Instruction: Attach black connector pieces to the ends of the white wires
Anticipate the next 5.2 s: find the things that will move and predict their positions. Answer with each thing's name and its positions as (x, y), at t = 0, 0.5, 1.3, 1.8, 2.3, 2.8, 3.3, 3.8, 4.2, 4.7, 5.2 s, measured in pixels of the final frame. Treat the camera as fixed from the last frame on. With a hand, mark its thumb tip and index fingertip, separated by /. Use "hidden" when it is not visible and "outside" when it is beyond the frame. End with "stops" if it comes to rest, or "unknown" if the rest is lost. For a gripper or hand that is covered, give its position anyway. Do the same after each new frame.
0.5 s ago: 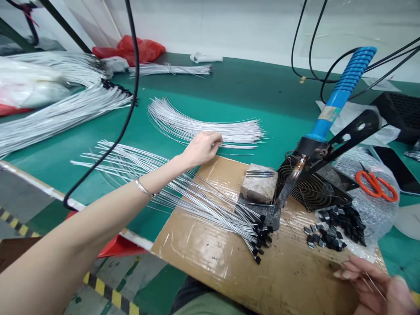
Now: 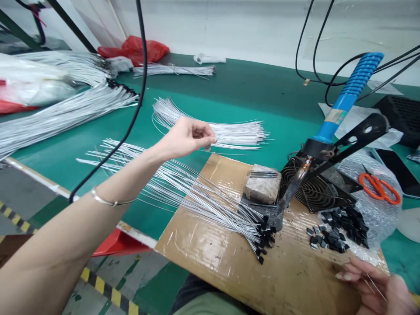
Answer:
thin silver solder wire: (375, 287) (306, 292) (301, 292) (300, 260) (305, 285) (307, 292) (305, 286) (303, 284) (305, 277) (306, 280) (305, 288)
small bunch of white wires: (172, 133) (178, 198) (178, 196) (184, 201) stops
left hand: (218, 142)/(212, 145) (220, 221)/(209, 226) (224, 226)/(214, 238) (264, 244)/(257, 256) (266, 240)/(257, 251) (267, 237)/(261, 250) (265, 239)/(257, 249) (266, 241)/(256, 252) (261, 241)/(254, 255) (258, 237)/(254, 252) (257, 237)/(256, 251)
right hand: (383, 270)/(355, 267) (271, 251)/(266, 259) (268, 246)/(268, 268) (303, 251)/(280, 251) (277, 245)/(267, 241) (272, 247)/(267, 249) (275, 245)/(267, 243) (272, 243)/(264, 243) (273, 247)/(264, 253) (274, 246)/(264, 250) (273, 244)/(264, 246)

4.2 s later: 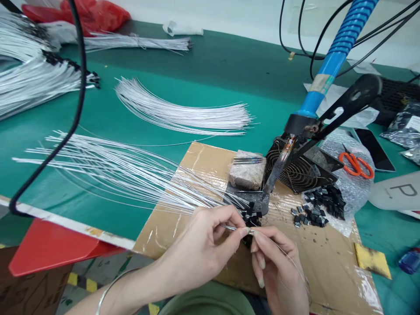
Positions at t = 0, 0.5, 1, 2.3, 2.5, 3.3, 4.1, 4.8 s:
thin silver solder wire: (289, 257) (290, 260) (288, 267) (293, 262) (292, 262) (290, 272) (341, 292) (303, 263)
small black connector: hidden hidden hidden hidden hidden (298, 224) (297, 226) (260, 228)
left hand: (246, 228)/(240, 242) (244, 224)/(240, 240) (243, 224)/(242, 238) (242, 224)/(243, 237) (241, 222)/(242, 234) (244, 222)/(245, 234) (246, 222)/(249, 233) (250, 223)/(252, 234)
right hand: (258, 233)/(250, 240) (259, 232)/(249, 236) (258, 230)/(249, 233) (258, 231)/(252, 234) (258, 232)/(251, 232) (269, 230)/(253, 230) (298, 229)/(302, 229) (263, 223)/(260, 222)

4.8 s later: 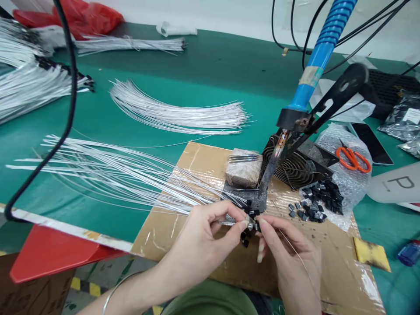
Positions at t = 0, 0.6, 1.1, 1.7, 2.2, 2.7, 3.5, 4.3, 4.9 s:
thin silver solder wire: (300, 259) (293, 258) (275, 232) (286, 249) (293, 246) (296, 243) (296, 244) (295, 243) (293, 241)
small bunch of white wires: (154, 194) (155, 193) (157, 189) (162, 182) (164, 177) stops
small black connector: (257, 225) (252, 222) (254, 214) (259, 205) (258, 198) stops
left hand: (247, 221)/(249, 232) (250, 220)/(248, 235) (250, 213)/(248, 222) (252, 204)/(250, 211) (253, 195)/(251, 202) stops
right hand: (259, 220)/(257, 220) (256, 218)/(253, 219) (282, 221)/(274, 208) (274, 219)/(271, 238) (275, 211)/(274, 229) (276, 207)/(276, 226) (274, 209)/(275, 226) stops

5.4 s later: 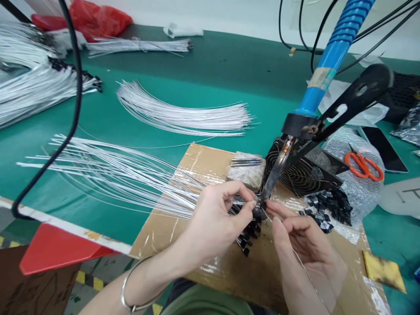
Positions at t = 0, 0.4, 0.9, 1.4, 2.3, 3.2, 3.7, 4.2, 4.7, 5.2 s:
thin silver solder wire: (297, 257) (296, 257) (295, 258) (293, 258) (292, 258) (291, 258) (291, 268) (325, 271) (357, 273) (360, 279)
small black connector: (259, 212) (259, 211) (258, 211) (259, 212) (259, 212) (258, 212) (250, 212) hidden hidden hidden
left hand: (257, 204)/(255, 211) (257, 204)/(255, 211) (256, 205)/(254, 211) (255, 206)/(255, 212) (254, 205)/(254, 213) (253, 206)/(254, 213) (240, 210)/(245, 215) (211, 140)/(208, 141) (223, 132)/(224, 141) (215, 123)/(217, 127)
right hand: (274, 216)/(276, 236) (273, 217)/(275, 234) (273, 217)/(273, 234) (269, 219)/(271, 232) (270, 219)/(270, 232) (269, 223)/(269, 231) (295, 226)/(298, 236) unknown

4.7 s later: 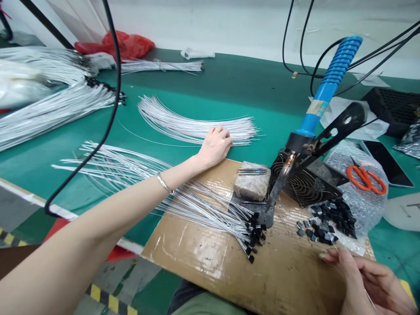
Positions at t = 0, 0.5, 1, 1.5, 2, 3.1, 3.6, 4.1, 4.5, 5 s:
thin silver solder wire: (362, 285) (364, 290) (365, 293) (362, 291) (360, 290) (359, 291) (360, 292) (323, 294) (289, 295) (283, 286)
small bunch of white wires: (184, 138) (179, 140) (174, 143) (176, 145) (177, 146) (178, 146) (173, 144) (164, 181) (170, 199) (170, 197)
left hand: (231, 143)/(231, 150) (225, 134)/(226, 138) (229, 138)/(228, 142) (229, 146)/(230, 149) (232, 148)/(232, 152) (235, 152)/(237, 157) (233, 143)/(232, 147) (225, 234)/(213, 235) (235, 249)/(223, 247) (246, 258)/(250, 260)
right hand: (334, 246)/(343, 259) (333, 245)/(343, 260) (330, 245)/(341, 259) (329, 243)/(340, 258) (326, 244)/(338, 258) (330, 248)/(337, 258) (331, 247)/(336, 259) (334, 266)/(318, 270) (257, 250)/(255, 272) (260, 253)/(258, 279)

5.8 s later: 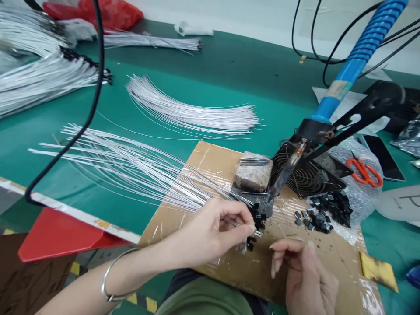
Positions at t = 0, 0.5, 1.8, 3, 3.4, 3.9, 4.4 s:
thin silver solder wire: (286, 268) (287, 265) (298, 276) (296, 260) (297, 268) (297, 272) hidden
left hand: (259, 231)/(251, 239) (259, 232)/(250, 244) (262, 234)/(252, 240) (253, 228)/(247, 242) (253, 223)/(249, 237) (251, 223)/(248, 237) (255, 224)/(250, 235)
right hand: (303, 246)/(273, 250) (261, 233)/(255, 251) (271, 234)/(261, 230) (267, 234)/(257, 240) (266, 232)/(257, 235) (265, 232)/(256, 234) (276, 232)/(260, 227)

